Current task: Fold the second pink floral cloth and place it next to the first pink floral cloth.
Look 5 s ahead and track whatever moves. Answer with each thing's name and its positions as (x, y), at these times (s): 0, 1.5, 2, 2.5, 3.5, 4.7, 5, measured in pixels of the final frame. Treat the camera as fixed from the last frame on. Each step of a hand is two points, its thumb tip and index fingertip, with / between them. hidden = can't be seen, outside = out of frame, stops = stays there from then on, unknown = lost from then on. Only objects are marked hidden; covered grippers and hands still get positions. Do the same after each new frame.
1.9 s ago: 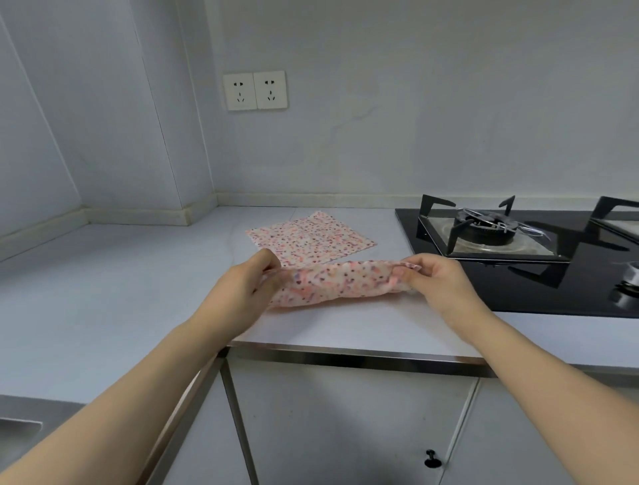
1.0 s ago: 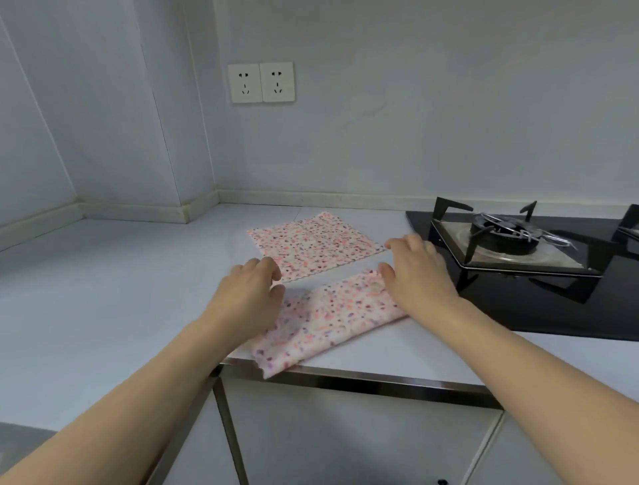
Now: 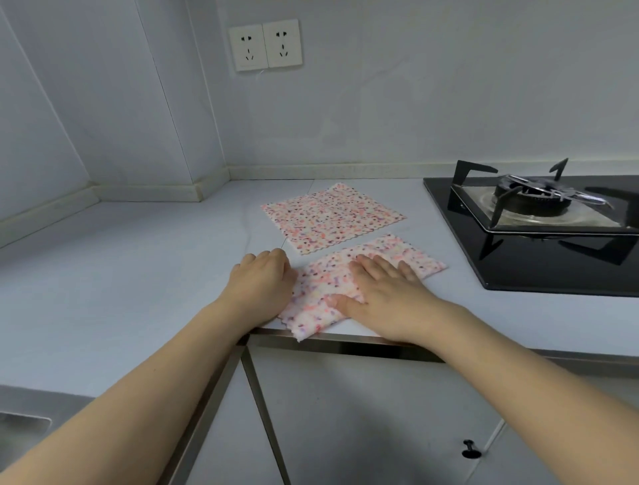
pink floral cloth: (354, 282) (375, 282) (392, 282) (387, 284) (497, 229) outside outside
left hand: (291, 263)/(282, 273) (351, 241)/(339, 260) (375, 242)/(360, 251) (363, 252)/(350, 261) (450, 137)/(445, 185) outside outside
right hand: (330, 296)/(351, 257) (420, 261)/(424, 275) (430, 261)/(418, 241) (399, 281)/(426, 253) (574, 151)/(543, 179) outside outside

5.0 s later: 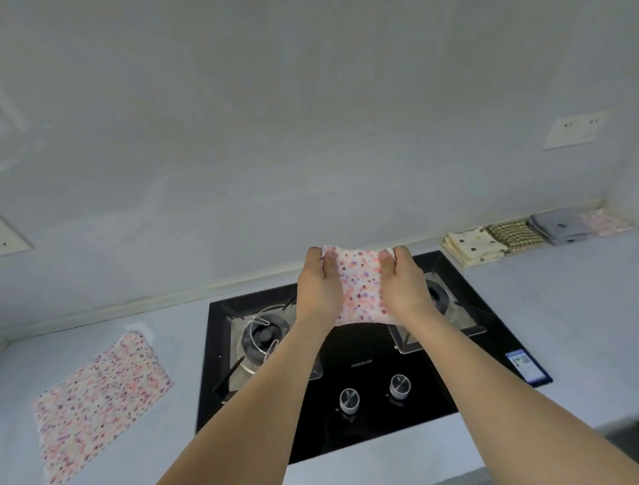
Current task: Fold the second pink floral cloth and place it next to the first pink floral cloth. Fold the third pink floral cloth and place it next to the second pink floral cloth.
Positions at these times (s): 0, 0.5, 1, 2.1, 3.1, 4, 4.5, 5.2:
pink floral cloth: (360, 285) (487, 252) (570, 219) (607, 217) (605, 218) (605, 218) (605, 218) hidden
left hand: (328, 249)/(330, 251) (460, 220)/(460, 224) (546, 192)/(545, 203) (583, 210)/(588, 211) (606, 192)/(598, 186) (497, 211)/(485, 192) (362, 249)/(354, 228) (136, 330)/(135, 307)
right hand: (384, 248)/(383, 256) (511, 220)/(503, 230) (590, 192)/(575, 205) (638, 218)/(627, 216) outside (547, 215)/(544, 195) (418, 245)/(413, 222) (206, 311)/(202, 285)

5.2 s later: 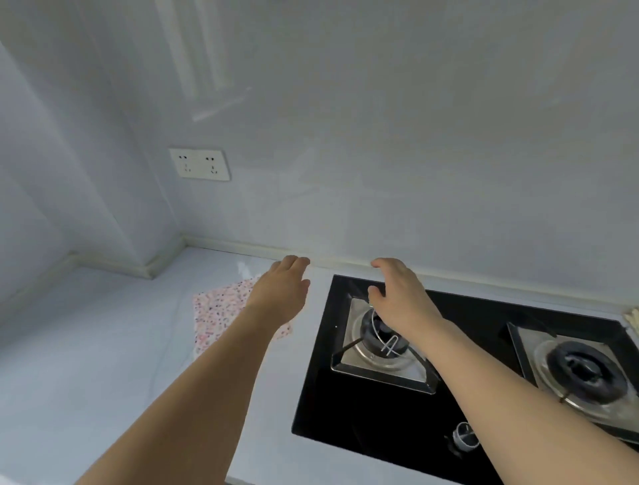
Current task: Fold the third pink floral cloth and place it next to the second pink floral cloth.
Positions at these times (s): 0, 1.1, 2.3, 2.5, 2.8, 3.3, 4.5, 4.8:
pink floral cloth: (226, 313) (243, 303) (235, 417) (249, 380) (250, 361) (246, 369) (236, 388) (235, 397)
left hand: (305, 275)/(306, 256) (226, 330)/(228, 327) (179, 372)/(180, 375) (194, 333)/(196, 336) (190, 345)/(195, 342) (170, 397)/(179, 393) (171, 398)/(165, 403) (163, 410)/(160, 422)
right hand: (371, 284)/(371, 259) (250, 341)/(255, 325) (258, 392)/(248, 390) (270, 350)/(262, 346) (271, 356)/(261, 351) (267, 410)/(259, 400) (258, 408)/(250, 415) (266, 392)/(256, 399)

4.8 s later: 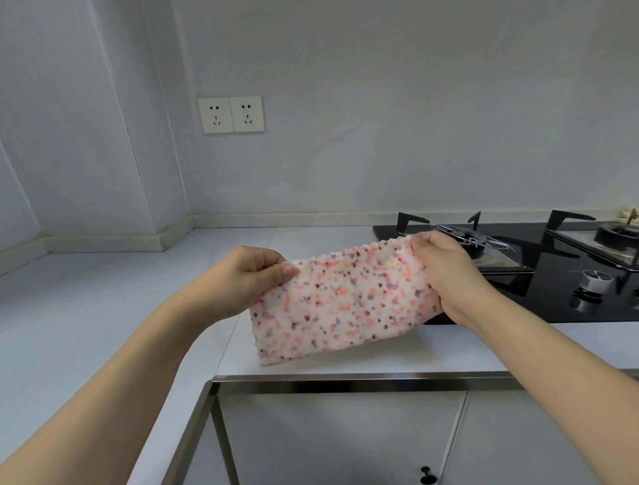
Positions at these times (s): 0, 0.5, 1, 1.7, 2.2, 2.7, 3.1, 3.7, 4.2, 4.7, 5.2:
pink floral cloth: (344, 298) (309, 326) (320, 318) (316, 316) (322, 319) (327, 313) (331, 306) (321, 319) (317, 337) (329, 312) (328, 314)
left hand: (297, 265)/(291, 288) (262, 291)/(262, 284) (312, 329)/(293, 301) (277, 311)/(276, 309) (270, 308)/(287, 304) (324, 326)/(320, 299) (339, 313)/(321, 289) (292, 394)/(289, 321) (270, 355)/(276, 350) (308, 282)/(307, 287) (313, 286)/(304, 291)
right hand: (414, 233)/(404, 243) (331, 284)/(331, 271) (336, 294)/(328, 280) (292, 340)/(316, 299) (313, 320)/(336, 293) (349, 292)/(344, 276) (349, 289)/(342, 273) (340, 328)/(325, 317) (336, 354)/(342, 360) (358, 292)/(366, 306) (352, 292)/(354, 293)

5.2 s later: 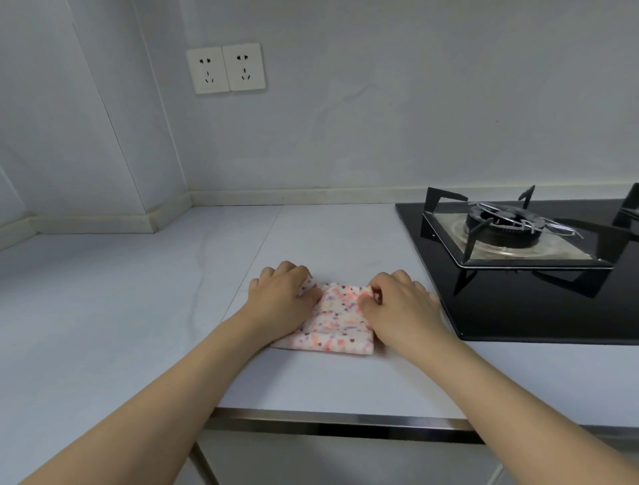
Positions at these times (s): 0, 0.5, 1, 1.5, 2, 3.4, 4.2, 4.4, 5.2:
pink floral cloth: (333, 318) (326, 314) (338, 311) (354, 315) (357, 317) (359, 323) (407, 257) (402, 226) outside
left hand: (316, 282)/(305, 287) (314, 275)/(301, 276) (318, 271)/(324, 268) (334, 279)/(336, 273) (335, 277)/(333, 287) (330, 291)/(326, 283) (360, 202)/(360, 225) (361, 190)/(362, 207) outside
right hand: (365, 292)/(368, 292) (359, 277)/(351, 276) (377, 268)/(370, 263) (383, 269)/(374, 269) (383, 269)/(375, 270) (387, 288)/(392, 280) (447, 204)/(434, 219) (436, 183)/(430, 198) outside

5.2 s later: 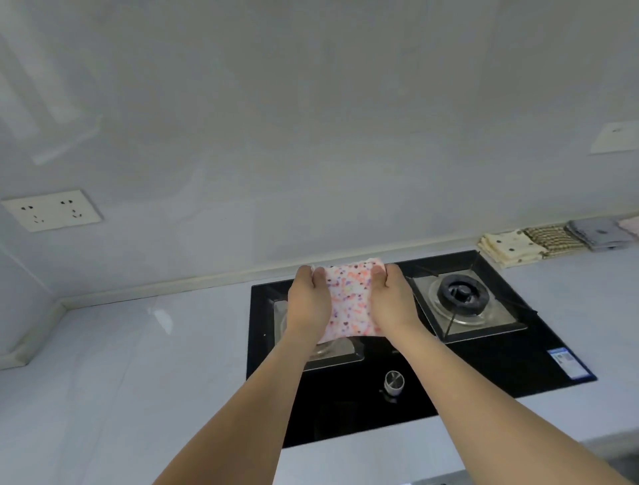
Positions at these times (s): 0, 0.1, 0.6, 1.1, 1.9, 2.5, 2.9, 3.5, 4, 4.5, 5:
pink floral cloth: (350, 300) (388, 290) (512, 267) (612, 243) outside outside (624, 228) (631, 225) (621, 227) stops
gray-blue patterned cloth: (600, 233) (600, 233) (600, 233) (600, 233) (600, 233) (600, 233) (609, 228) (584, 237) (578, 239) stops
left hand: (317, 265)/(319, 284) (352, 257)/(355, 274) (479, 239)/(480, 251) (575, 234)/(581, 237) (633, 211)/(638, 208) (629, 215)/(628, 216) (605, 215)/(593, 213) (540, 226)/(510, 228) (533, 231)/(507, 231) (531, 229)/(502, 236) (531, 229)/(502, 236)
right hand: (380, 263)/(375, 270) (413, 254)/(407, 260) (536, 238)/(526, 248) (631, 220)/(626, 232) outside outside (627, 223)/(629, 219) (595, 217)/(613, 221) (584, 224)/(604, 221) stops

